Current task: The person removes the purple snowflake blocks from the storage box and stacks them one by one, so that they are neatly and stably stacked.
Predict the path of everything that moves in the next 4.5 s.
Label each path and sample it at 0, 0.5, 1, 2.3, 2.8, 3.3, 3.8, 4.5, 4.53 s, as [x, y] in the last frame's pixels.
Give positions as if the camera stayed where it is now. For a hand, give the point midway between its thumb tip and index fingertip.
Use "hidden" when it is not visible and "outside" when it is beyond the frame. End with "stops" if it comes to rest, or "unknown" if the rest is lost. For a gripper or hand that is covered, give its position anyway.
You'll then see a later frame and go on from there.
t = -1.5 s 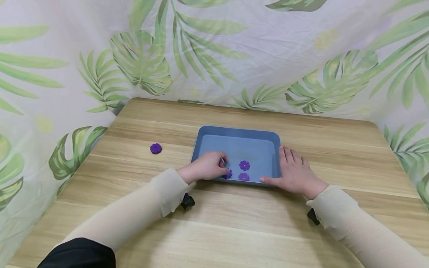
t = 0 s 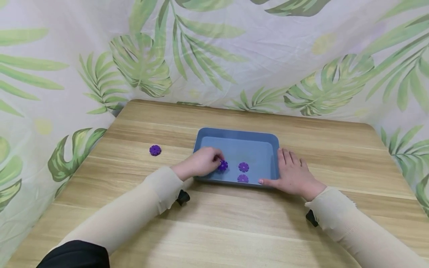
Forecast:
purple snowflake block: [223, 165] [211, 143] [193, 140] [156, 138] [152, 146] [153, 148] stops
left hand: [214, 161] [199, 144] [181, 140] [145, 137] [141, 146] [141, 148] stops

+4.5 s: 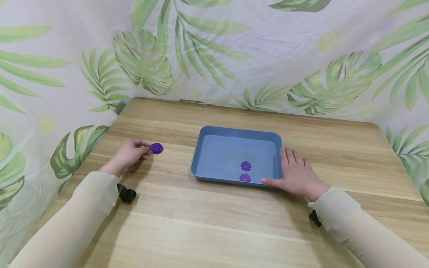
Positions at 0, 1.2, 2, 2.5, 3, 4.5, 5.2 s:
left hand: [143, 148] [152, 146] [154, 146] [156, 146] [158, 148] [171, 129] [220, 144]

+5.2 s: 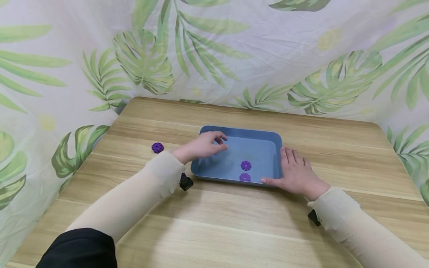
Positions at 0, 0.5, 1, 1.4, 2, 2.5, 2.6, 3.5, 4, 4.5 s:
purple snowflake block: [246, 165] [246, 165] [246, 165] [246, 167] [244, 168] [243, 167] [242, 165] [227, 144] [210, 136] [183, 126]
left hand: [220, 143] [235, 155] [237, 162] [236, 166] [232, 164] [233, 167] [233, 165] [216, 144] [199, 136] [172, 128]

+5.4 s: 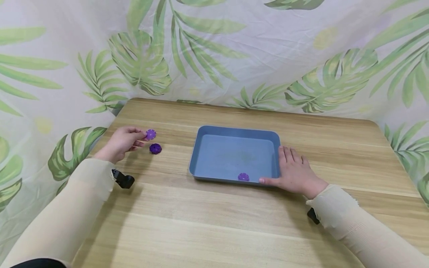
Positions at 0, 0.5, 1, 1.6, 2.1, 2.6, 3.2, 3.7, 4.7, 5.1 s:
purple snowflake block: [151, 134] [149, 141] [152, 146] [153, 147] stops
left hand: [140, 134] [139, 142] [141, 145] [141, 146] [141, 147] [142, 146] [143, 145] [146, 139] [197, 144] [220, 158]

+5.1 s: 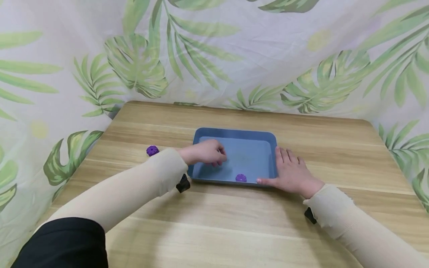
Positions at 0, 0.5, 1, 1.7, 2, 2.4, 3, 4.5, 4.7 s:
purple snowflake block: [241, 178] [241, 178] [241, 178] [238, 171] [233, 157] [221, 144] [201, 134] [163, 135] [159, 135]
left hand: [218, 159] [230, 171] [232, 176] [225, 171] [220, 160] [209, 148] [191, 140] [153, 135] [149, 136]

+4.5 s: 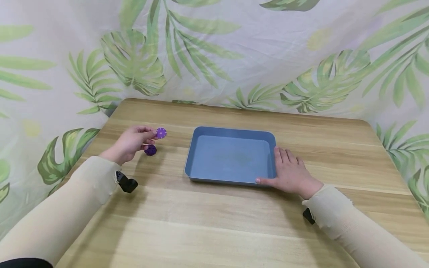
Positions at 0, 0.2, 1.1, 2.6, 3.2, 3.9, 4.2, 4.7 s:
purple snowflake block: [161, 133] [157, 134] [149, 146] [150, 148] stops
left hand: [151, 134] [147, 135] [138, 145] [149, 149] stops

